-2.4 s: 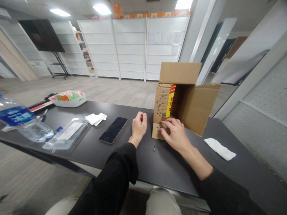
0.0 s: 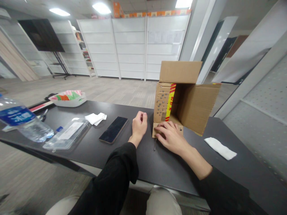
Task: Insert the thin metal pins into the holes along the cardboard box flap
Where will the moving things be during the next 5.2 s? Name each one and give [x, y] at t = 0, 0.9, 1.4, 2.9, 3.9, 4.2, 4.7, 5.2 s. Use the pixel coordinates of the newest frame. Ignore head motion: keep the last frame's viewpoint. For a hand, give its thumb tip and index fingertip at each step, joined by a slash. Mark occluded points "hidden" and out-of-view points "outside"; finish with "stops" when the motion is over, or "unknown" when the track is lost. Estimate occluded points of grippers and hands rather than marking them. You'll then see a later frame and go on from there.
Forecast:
thin metal pin: hidden hidden hidden [158, 127] [155, 132] hidden hidden hidden
right hand: [158, 134]/[155, 130] [160, 131]/[158, 129] [163, 129]/[162, 129] [162, 129]/[159, 129] [159, 134]/[153, 134] [155, 147]/[151, 148] [158, 154]/[153, 156] [158, 154]/[155, 157]

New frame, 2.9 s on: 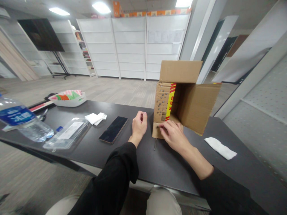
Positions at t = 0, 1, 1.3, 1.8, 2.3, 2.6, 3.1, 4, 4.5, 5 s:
thin metal pin: [158, 127] [155, 132] hidden hidden hidden hidden hidden [156, 145] stops
right hand: [162, 128]/[159, 129] [159, 134]/[153, 134] [155, 147]/[151, 148] [158, 154]/[153, 156] [158, 154]/[155, 157] [158, 151]/[154, 153] [155, 147]/[154, 149] [162, 131]/[160, 128] [164, 128]/[160, 127] [165, 127]/[161, 126]

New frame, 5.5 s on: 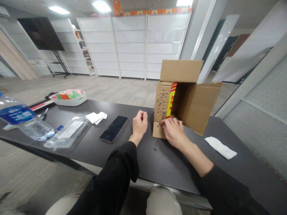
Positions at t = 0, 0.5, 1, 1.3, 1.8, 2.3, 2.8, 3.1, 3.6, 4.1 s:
thin metal pin: hidden hidden [160, 126] [160, 126] [155, 130] [153, 142] hidden hidden hidden hidden
right hand: [165, 126]/[161, 126] [165, 130]/[163, 128] [166, 128]/[163, 128] [164, 127]/[161, 128] [159, 132]/[155, 130] [155, 145]/[152, 146] [160, 153]/[156, 155] [163, 156]/[158, 157] [161, 152]/[156, 148] [158, 151]/[152, 147]

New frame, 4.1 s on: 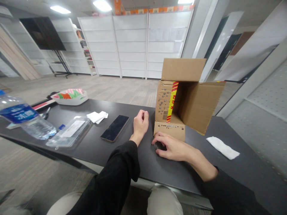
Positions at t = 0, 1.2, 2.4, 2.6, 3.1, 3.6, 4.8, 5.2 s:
thin metal pin: hidden hidden hidden hidden hidden [163, 125] [159, 122] [155, 134]
right hand: [159, 151]/[153, 146] [156, 149]/[155, 147] [168, 127]/[164, 127] [168, 127]/[164, 126] [168, 126]/[164, 126] [167, 129]/[164, 127] [165, 126]/[160, 124] [157, 137]/[155, 136]

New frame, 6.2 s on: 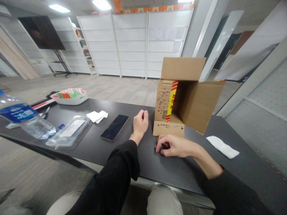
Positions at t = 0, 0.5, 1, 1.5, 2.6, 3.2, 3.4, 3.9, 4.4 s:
right hand: [164, 153]/[157, 154] [161, 152]/[158, 148] [160, 150]/[156, 146] [160, 150]/[155, 148] [157, 149]/[154, 147] [163, 128]/[161, 129] [165, 126]/[164, 127] [166, 126]/[165, 127] [169, 127]/[165, 125]

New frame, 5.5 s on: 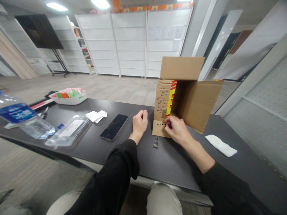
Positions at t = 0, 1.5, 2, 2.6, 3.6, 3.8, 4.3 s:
thin metal pin: hidden [164, 124] [157, 131] [158, 135] [158, 142] [158, 143] [159, 145]
right hand: [169, 126]/[165, 124] [167, 126]/[165, 126] [161, 128]/[160, 129] [158, 134]/[161, 135] [159, 141]/[161, 141] [159, 145]/[161, 144] [158, 149]/[160, 147]

